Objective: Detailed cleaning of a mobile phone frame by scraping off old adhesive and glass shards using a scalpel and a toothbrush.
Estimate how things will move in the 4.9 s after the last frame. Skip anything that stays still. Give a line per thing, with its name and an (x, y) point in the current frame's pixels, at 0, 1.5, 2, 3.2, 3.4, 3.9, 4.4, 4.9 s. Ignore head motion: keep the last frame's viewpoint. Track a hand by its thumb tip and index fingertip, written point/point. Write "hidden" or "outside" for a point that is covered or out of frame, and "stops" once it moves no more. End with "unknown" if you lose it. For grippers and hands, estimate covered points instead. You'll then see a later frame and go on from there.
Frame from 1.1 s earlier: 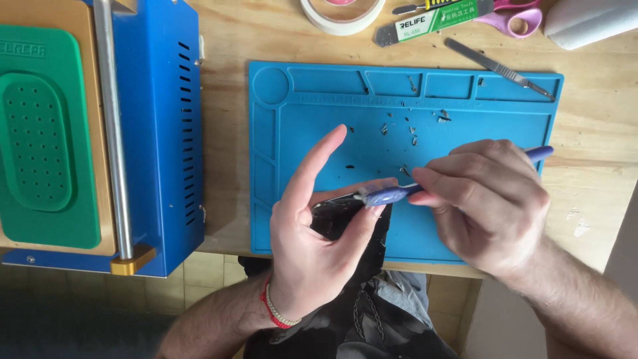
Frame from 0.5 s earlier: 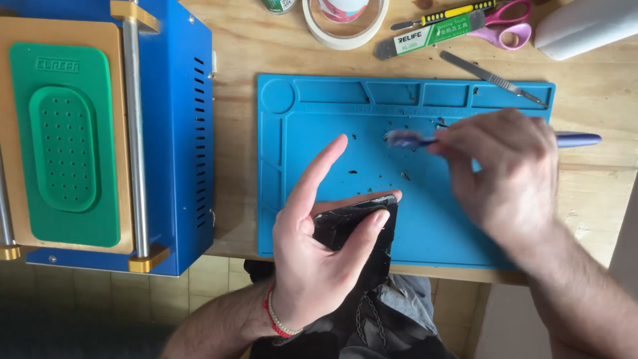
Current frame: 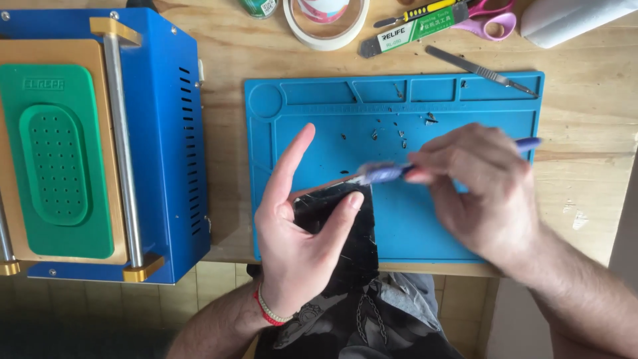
cracked black phone screen: (344, 231) (345, 232) (327, 231) (401, 200) (404, 217) (407, 230) (349, 203) (379, 214)
blue and white toothbrush: (451, 161) (475, 138) (463, 188) (490, 186) (486, 199) (486, 217) (584, 158) (474, 214)
left hand: (356, 195)/(309, 130) (363, 195)/(319, 123) (343, 186)/(297, 112) (400, 208)/(403, 190) (406, 230)/(398, 223) (406, 243)/(342, 261) (341, 194)/(344, 185) (375, 209)/(370, 211)
right hand: (412, 167)/(415, 164) (424, 142)/(431, 144) (469, 200)/(413, 168) (417, 201)/(427, 204) (418, 219)/(423, 218) (415, 237)/(426, 233) (555, 124)/(542, 170) (403, 220)/(413, 214)

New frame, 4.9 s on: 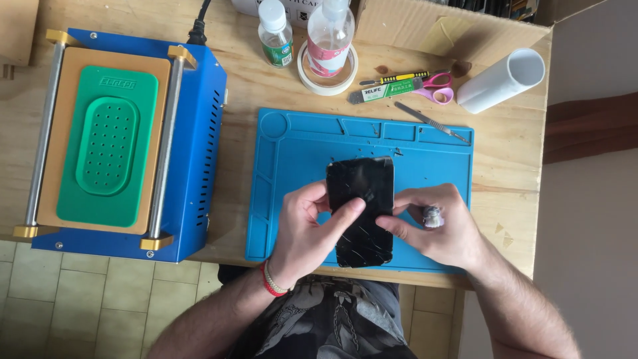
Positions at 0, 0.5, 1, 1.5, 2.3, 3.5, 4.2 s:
cracked black phone screen: (362, 212) (368, 218) (372, 225) (355, 191) (375, 243) (339, 210) (362, 217)
blue and white toothbrush: (431, 216) (434, 214) (427, 219) (461, 194) (440, 215) (437, 168) (451, 160)
left hand: (361, 202)/(355, 208) (305, 167)/(303, 126) (357, 190)/(351, 179) (320, 173)/(309, 169) (383, 238)/(368, 240) (324, 208)/(315, 178) (367, 216)/(362, 184)
right hand: (379, 222)/(387, 217) (384, 222)/(403, 228) (383, 227)/(385, 223) (410, 211)/(407, 192) (390, 212)/(393, 200) (418, 170)/(423, 163) (433, 149)/(437, 151)

